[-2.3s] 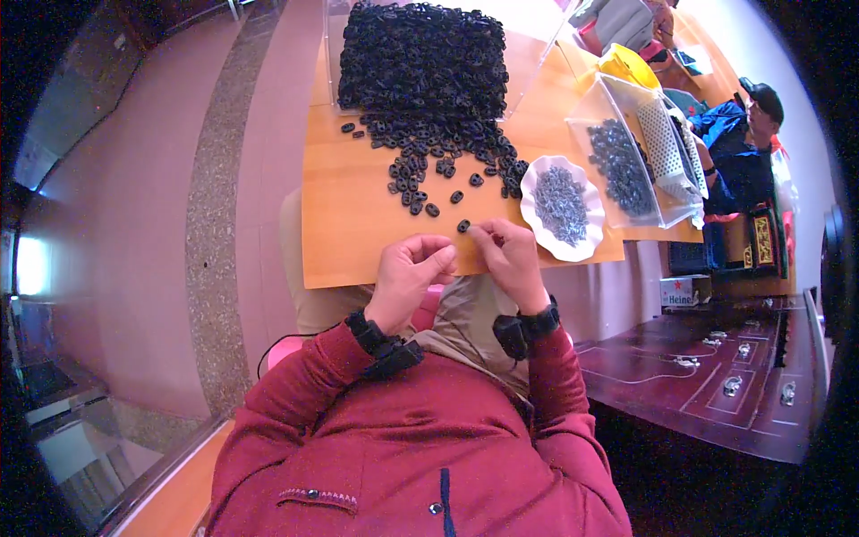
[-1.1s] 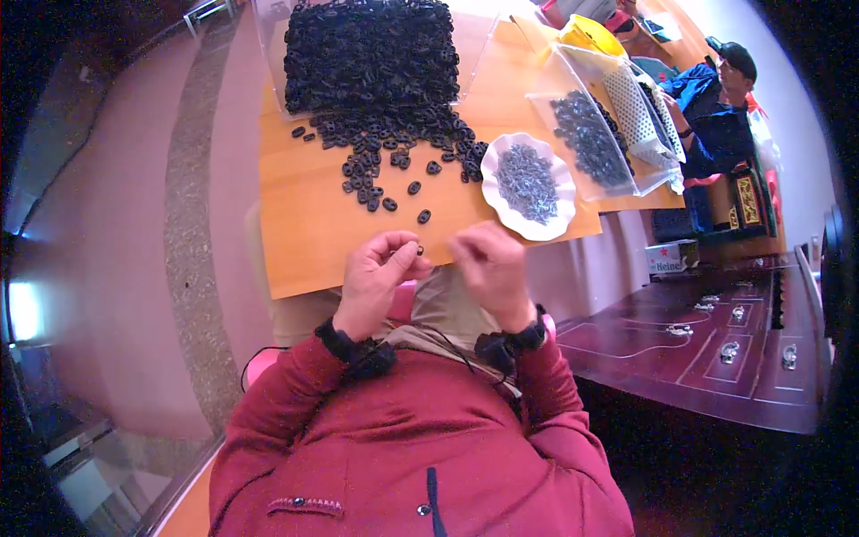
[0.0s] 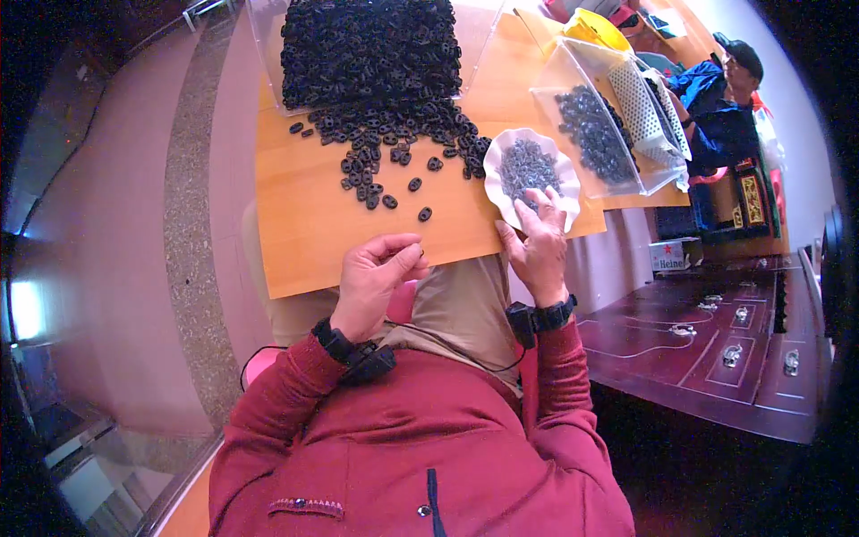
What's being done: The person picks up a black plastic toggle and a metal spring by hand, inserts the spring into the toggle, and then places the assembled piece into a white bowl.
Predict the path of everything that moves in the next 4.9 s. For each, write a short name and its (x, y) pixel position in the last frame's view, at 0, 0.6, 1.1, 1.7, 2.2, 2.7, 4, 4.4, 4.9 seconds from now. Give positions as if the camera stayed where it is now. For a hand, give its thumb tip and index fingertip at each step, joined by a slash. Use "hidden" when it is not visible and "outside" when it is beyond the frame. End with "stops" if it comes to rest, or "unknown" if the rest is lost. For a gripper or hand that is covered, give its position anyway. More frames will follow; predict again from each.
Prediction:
small metal spring: hidden hidden hidden hidden (525, 212) (529, 210) (438, 246) (429, 250) (430, 252)
right hand: (506, 223)/(520, 203) (508, 226)/(513, 214) (510, 223)/(513, 218) (509, 223)/(513, 220) (521, 215)/(527, 212) (529, 211)/(535, 208) (450, 246)/(447, 239) (436, 250)/(433, 246) (436, 251)/(432, 247)

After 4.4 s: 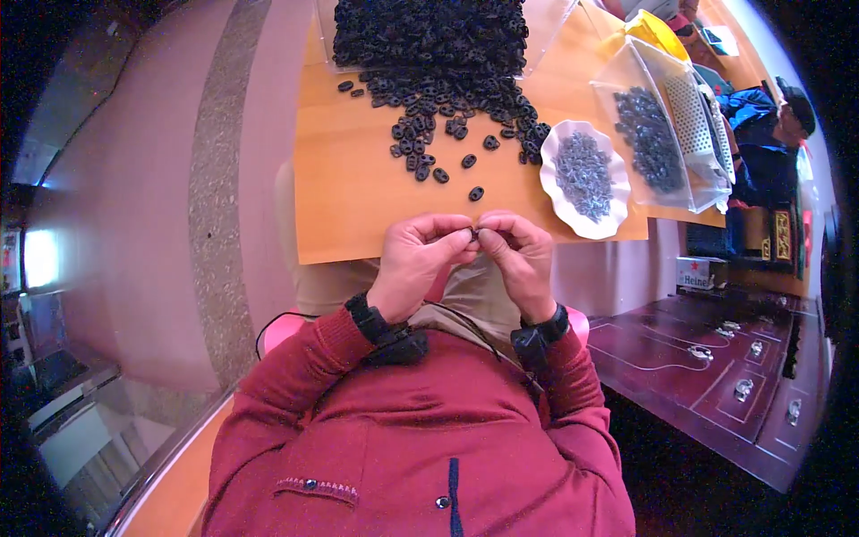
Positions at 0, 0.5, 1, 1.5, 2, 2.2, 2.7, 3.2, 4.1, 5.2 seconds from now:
black oval toggle housing: (475, 193) (475, 193) (475, 193) (475, 193) (475, 193) (475, 193) (475, 193) (482, 198) (487, 206) (495, 206)
small black toggle plunger: (474, 234) (473, 237) (472, 240) (473, 235) (472, 233) (473, 232) (463, 223) (454, 213) stops
right hand: (483, 233)/(481, 228) (483, 234)/(480, 229) (480, 241)/(477, 237) (483, 234)/(477, 229) (483, 232)/(478, 231) (485, 232)/(478, 232) (493, 209)/(495, 199) (483, 204)/(489, 194) (481, 210)/(491, 202) (494, 210)/(492, 200)

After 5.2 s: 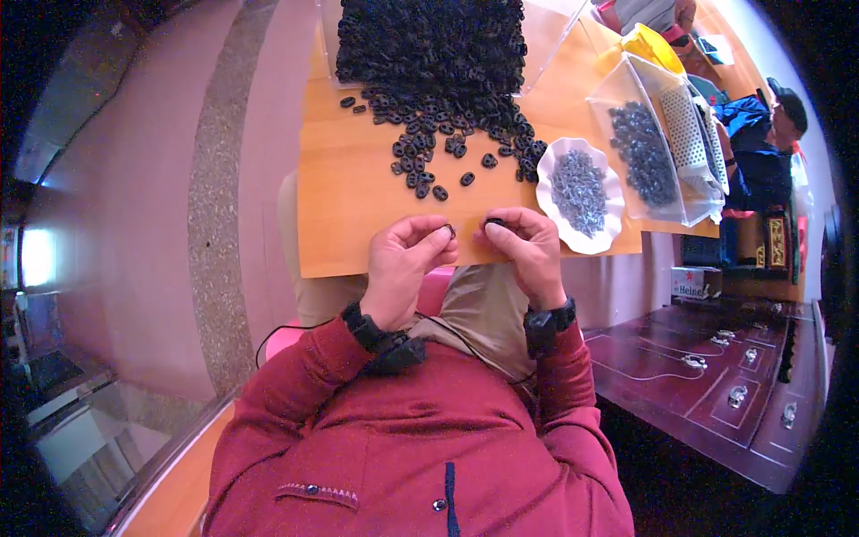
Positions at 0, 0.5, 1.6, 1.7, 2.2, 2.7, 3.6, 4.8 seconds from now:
black oval toggle housing: (493, 223) (485, 218) (483, 222) (485, 224) (479, 223) (473, 231) (472, 230) (466, 237)
right hand: (492, 227)/(489, 216) (486, 230)/(485, 209) (485, 232)/(480, 215) (487, 230)/(481, 216) (480, 236)/(476, 214) (475, 243)/(472, 223) (474, 245)/(470, 222) (470, 252)/(465, 228)

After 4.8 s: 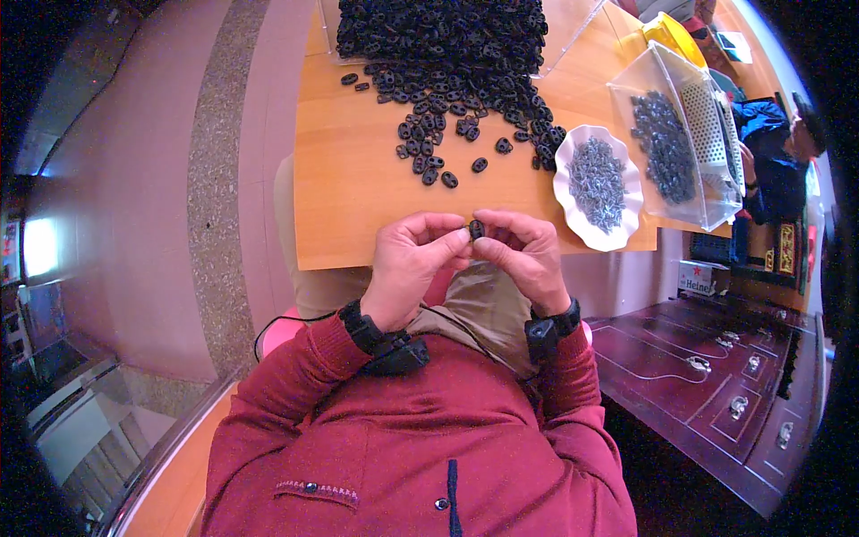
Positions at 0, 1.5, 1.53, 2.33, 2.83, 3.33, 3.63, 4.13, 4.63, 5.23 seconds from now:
black oval toggle housing: (476, 230) (485, 244) (486, 244) (668, 168) hidden hidden hidden hidden hidden hidden
small black toggle plunger: (470, 232) (481, 244) (482, 244) (667, 168) hidden hidden hidden hidden hidden hidden
small black toggle plunger: hidden hidden hidden hidden hidden hidden hidden (483, 184) (479, 194) (474, 227)
left hand: (460, 233)/(462, 224) (472, 246)/(474, 241) (472, 247)/(474, 243) (464, 229)/(466, 225) (464, 222)/(467, 217) (469, 224)/(471, 220) (469, 224)/(471, 221) (465, 218)/(468, 214) (460, 213)/(464, 204) (463, 216)/(465, 217)
right hand: (480, 245)/(475, 219) (487, 261)/(483, 233) (487, 263)/(483, 235) (664, 180)/(673, 159) (529, 189)/(531, 173) (525, 178)/(535, 162) (519, 177)/(526, 173) (497, 194)/(502, 172) (494, 196)/(496, 191) (563, 226)/(571, 211)

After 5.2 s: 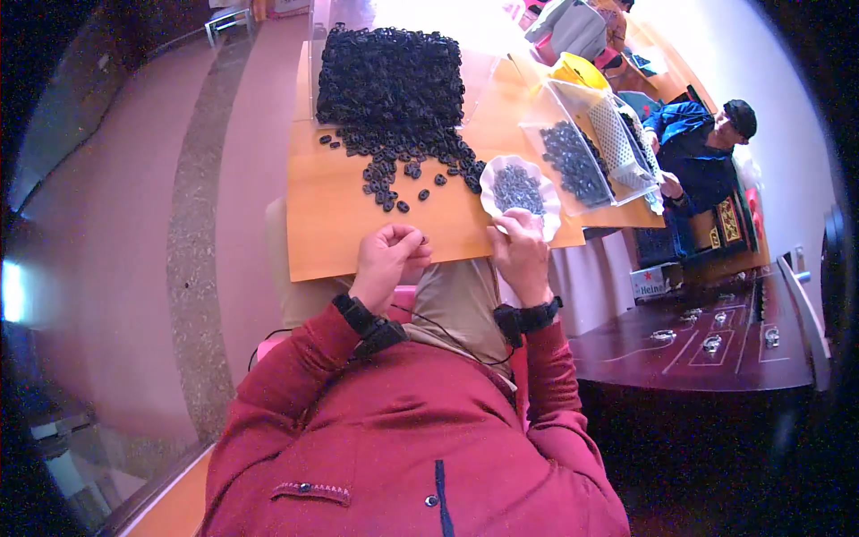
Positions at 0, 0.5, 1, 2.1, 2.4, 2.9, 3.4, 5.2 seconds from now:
small metal spring: hidden hidden hidden hidden hidden (494, 223) (437, 245) (433, 243)
right hand: (495, 231)/(499, 219) (495, 232)/(506, 217) (496, 233)/(510, 218) (496, 234)/(505, 226) (498, 233)/(503, 228) (496, 230)/(498, 226) (441, 245)/(436, 245) (439, 246)/(433, 243)

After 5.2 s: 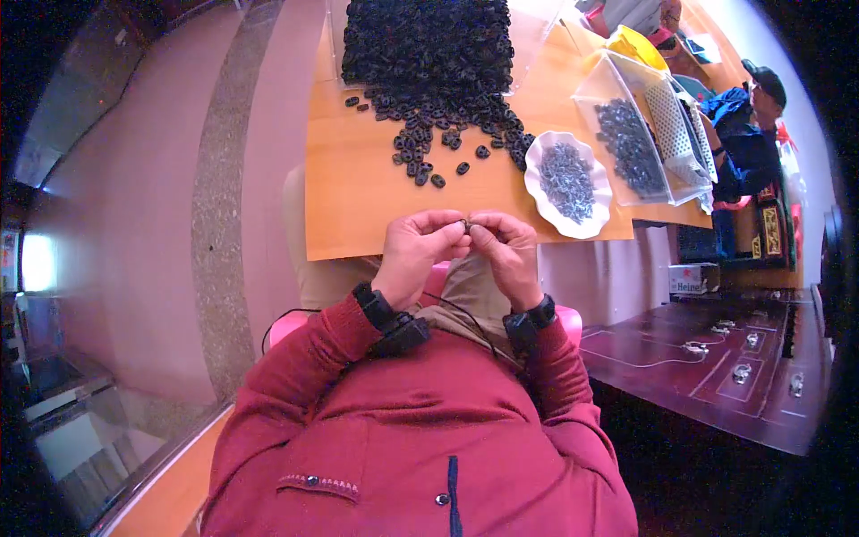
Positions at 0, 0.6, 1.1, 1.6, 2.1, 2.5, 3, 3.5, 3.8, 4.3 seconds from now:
black oval toggle housing: (462, 168) (462, 168) (468, 175) (471, 208) (465, 218) stops
small black toggle plunger: (466, 226) (457, 218) (454, 215) (453, 217) (450, 216) stops
small metal spring: (468, 224) (462, 218) (460, 214) (458, 216) (455, 216) stops
left hand: (457, 226)/(460, 219) (450, 219)/(451, 211) (446, 217)/(448, 209) (444, 219)/(446, 211) (442, 220)/(444, 212) stops
right hand: (474, 228)/(469, 223) (478, 187)/(479, 178) (470, 182)/(475, 171) (475, 216)/(472, 200) (469, 231)/(464, 211) (470, 233)/(462, 213) (469, 232)/(461, 213) (464, 235)/(460, 212) (465, 231)/(461, 208) (464, 230)/(464, 218)

